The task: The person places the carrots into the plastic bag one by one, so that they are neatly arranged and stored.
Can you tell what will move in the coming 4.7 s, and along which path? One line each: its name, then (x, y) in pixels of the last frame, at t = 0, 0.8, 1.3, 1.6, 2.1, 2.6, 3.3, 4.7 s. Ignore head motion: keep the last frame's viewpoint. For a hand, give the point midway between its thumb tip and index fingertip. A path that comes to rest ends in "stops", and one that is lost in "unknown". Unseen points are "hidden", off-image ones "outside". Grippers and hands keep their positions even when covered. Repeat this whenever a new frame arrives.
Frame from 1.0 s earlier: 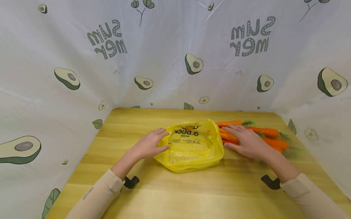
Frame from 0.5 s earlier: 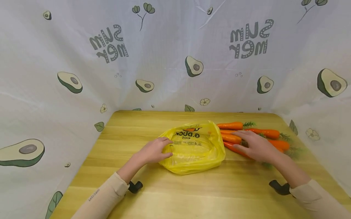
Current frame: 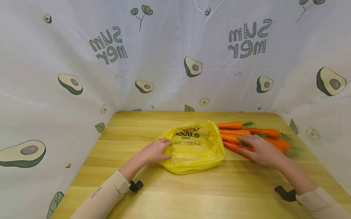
dark orange carrot: (239, 150) (239, 150) (239, 150) (235, 150) (236, 151) (235, 150) (233, 148) (224, 138)
right hand: (244, 145) (250, 150) (251, 153) (251, 155) (253, 155) (252, 154) (252, 152) (245, 138)

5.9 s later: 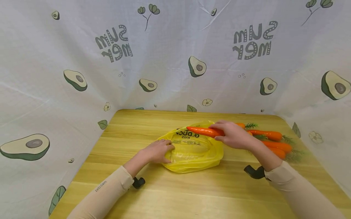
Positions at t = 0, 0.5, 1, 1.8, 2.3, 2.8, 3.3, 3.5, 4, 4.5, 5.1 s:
dark orange carrot: (207, 131) (198, 132) (187, 132) (187, 134) (189, 137) stops
right hand: (219, 134) (210, 134) (199, 135) (199, 135) (203, 136) (203, 137) (203, 138) (203, 138) (207, 137) (217, 133) (235, 130)

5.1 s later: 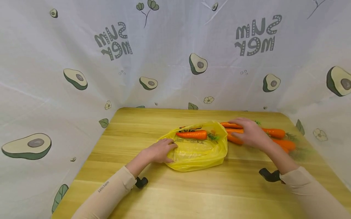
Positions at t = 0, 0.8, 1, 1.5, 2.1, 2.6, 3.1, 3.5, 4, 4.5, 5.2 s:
light orange carrot: (234, 139) (234, 139) (234, 139) (234, 139) (234, 138) (234, 138) (234, 139) (236, 136) (237, 133) (236, 127) (234, 126)
right hand: (237, 129) (245, 133) (244, 135) (243, 138) (243, 139) (243, 139) (245, 140) (248, 139) (249, 136) (251, 132) (249, 129)

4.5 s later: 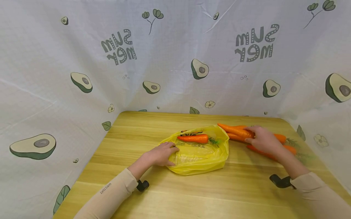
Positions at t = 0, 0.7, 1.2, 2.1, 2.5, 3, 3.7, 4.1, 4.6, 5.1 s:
light orange carrot: (236, 131) (235, 129) (231, 129) (218, 131) (212, 133) (202, 135) (195, 137) (194, 140) (193, 144) (193, 144)
right hand: (251, 135) (250, 132) (245, 132) (233, 135) (228, 137) (219, 138) (209, 140) (208, 142) stops

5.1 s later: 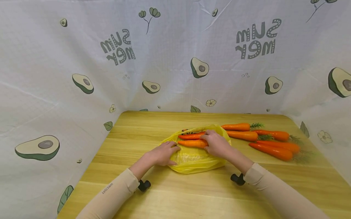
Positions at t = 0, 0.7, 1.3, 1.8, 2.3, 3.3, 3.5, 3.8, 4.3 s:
right hand: (209, 144) (208, 144) (215, 139) (229, 135) (241, 134) (256, 136) stops

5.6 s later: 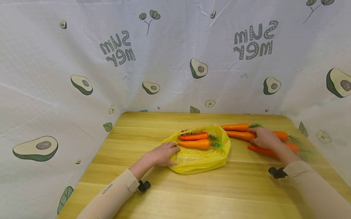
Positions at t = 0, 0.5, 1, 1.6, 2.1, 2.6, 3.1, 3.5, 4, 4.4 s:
long orange carrot: (242, 135) (241, 135) (242, 133) (241, 130) (242, 128) (239, 127) (233, 127) (228, 130) (220, 134) (212, 137)
right hand: (257, 137) (257, 136) (257, 135) (258, 133) (258, 131) (255, 131) (250, 130) (244, 133) (238, 136) (230, 139)

